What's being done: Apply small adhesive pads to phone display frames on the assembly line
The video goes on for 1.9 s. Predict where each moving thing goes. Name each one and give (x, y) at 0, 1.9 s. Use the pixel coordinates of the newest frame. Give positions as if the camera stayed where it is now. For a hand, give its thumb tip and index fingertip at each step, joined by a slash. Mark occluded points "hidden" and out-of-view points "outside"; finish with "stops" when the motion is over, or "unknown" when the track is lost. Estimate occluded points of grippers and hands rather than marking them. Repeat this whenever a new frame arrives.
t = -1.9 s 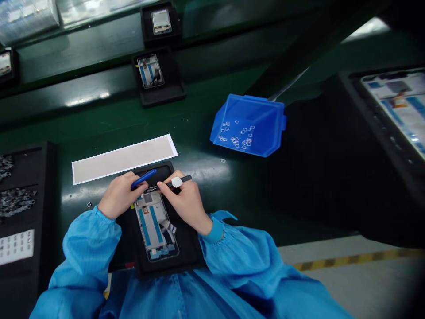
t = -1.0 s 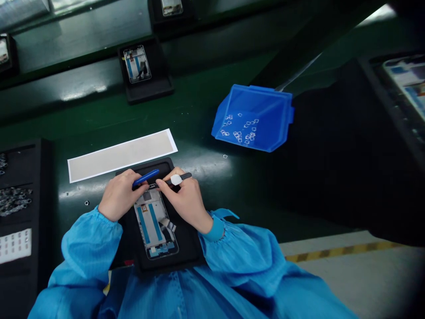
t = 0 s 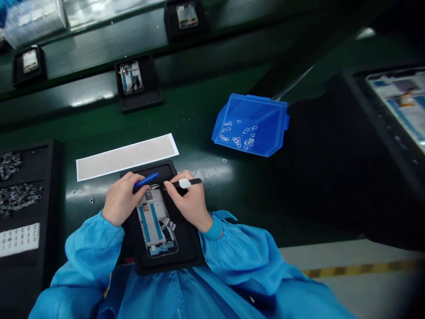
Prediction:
blue pen tool with cream tip: (146, 181) (98, 259)
black tweezers with white wrap: (186, 183) (141, 190)
black tray with phone display frame: (163, 219) (131, 231)
left hand: (142, 185)/(142, 183) (106, 256)/(104, 228)
right hand: (167, 180)/(171, 186) (125, 188)/(132, 175)

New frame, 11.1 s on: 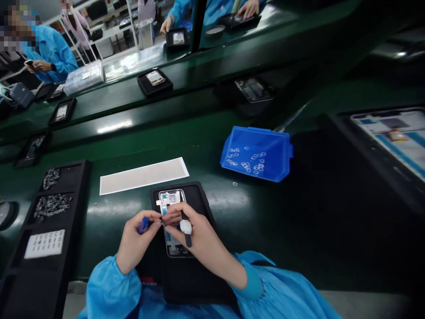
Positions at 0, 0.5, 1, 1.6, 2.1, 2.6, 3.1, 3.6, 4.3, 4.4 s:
blue pen tool with cream tip: (143, 225) (139, 219) (141, 221) (149, 241) (122, 250) (125, 218) (130, 229) (140, 250) (131, 219) (131, 222)
black tweezers with white wrap: (187, 229) (192, 221) (192, 217) (193, 216) (188, 213) (193, 215) (195, 218) (193, 218) (196, 225) (195, 225)
left hand: (158, 221)/(158, 218) (164, 222)/(153, 215) (166, 224)/(154, 218) (161, 223)/(162, 220) (119, 247)/(147, 240) (134, 203)/(141, 216) (146, 219)/(145, 219) (156, 229)/(157, 231) (142, 214)/(137, 211) (143, 217)/(138, 214)
right hand: (166, 227)/(166, 216) (168, 222)/(171, 213) (169, 220)/(170, 210) (168, 222)/(173, 214) (172, 215)/(175, 211) (171, 211)/(176, 207) (170, 212)/(180, 203) (173, 213)/(180, 204) stops

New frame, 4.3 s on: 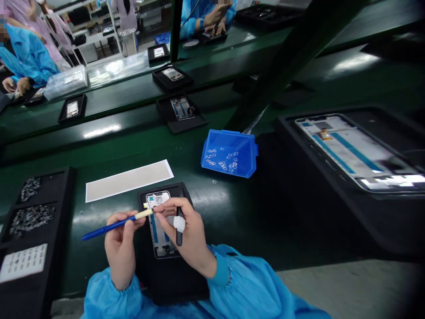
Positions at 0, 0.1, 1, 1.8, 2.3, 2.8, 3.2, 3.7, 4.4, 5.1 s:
blue pen tool with cream tip: (118, 225) (118, 227) (117, 234) (118, 235) (128, 217) (127, 203) (133, 205) (145, 211) (154, 214) (153, 223)
black tweezers with white wrap: (179, 224) (178, 224) (178, 220) (178, 217) (180, 211) (198, 196) (175, 212) (179, 211) stops
left hand: (129, 218)/(124, 216) (130, 221)/(125, 219) (132, 225)/(128, 225) (132, 226)/(129, 227) (131, 216)/(125, 211) (142, 202)/(134, 198) (148, 206)/(140, 199) (155, 211)/(155, 205) (162, 210)/(164, 207) (161, 215)/(163, 212)
right hand: (159, 213)/(163, 207) (159, 213)/(162, 205) (158, 213)/(161, 203) (161, 213)/(162, 201) (167, 210)/(168, 199) (190, 188)/(186, 185) (177, 207)/(166, 200) (174, 208)/(170, 204) stops

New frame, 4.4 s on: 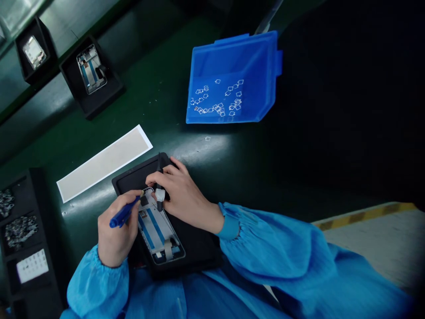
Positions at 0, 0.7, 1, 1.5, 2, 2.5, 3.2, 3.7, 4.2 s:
blue pen tool with cream tip: (126, 211) (129, 220) (130, 205) (106, 218) (149, 210) (143, 217) (144, 215) stops
black tweezers with white wrap: (160, 192) (159, 191) (159, 191) (160, 191) (176, 180) (164, 193) (164, 197) (165, 193) (163, 193)
left hand: (137, 201)/(138, 198) (139, 206)/(139, 204) (139, 199)/(141, 194) (113, 210)/(118, 213) (139, 200)/(141, 195) (137, 207)/(136, 200) (135, 206)/(138, 198) (128, 210)/(140, 196) (128, 210)/(141, 196)
right hand: (157, 190)/(148, 188) (157, 189)/(148, 187) (158, 190)/(147, 188) (156, 189)/(148, 189) (152, 182)/(149, 182) (142, 197)/(152, 197) (145, 203)/(151, 201) (146, 196)/(152, 197) (144, 196)/(151, 198)

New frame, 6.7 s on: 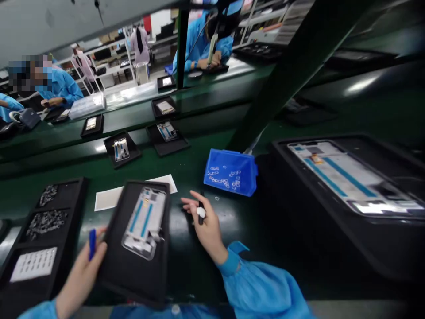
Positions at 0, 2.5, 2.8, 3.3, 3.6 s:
blue pen tool with cream tip: (92, 244) (11, 274) (4, 272) (90, 264) (105, 263)
black tweezers with white wrap: (201, 212) (173, 223) (169, 223) (151, 241) (166, 238)
black tray with phone display frame: (138, 237) (160, 252) stops
left hand: (106, 239)/(105, 229) (24, 255)/(30, 265) (26, 260)/(22, 262) (111, 253)/(105, 257) (128, 247)/(125, 250)
right hand: (190, 203)/(188, 192) (159, 224)/(162, 216) (155, 223)/(159, 214) (131, 248)/(133, 232) (151, 235)/(151, 226)

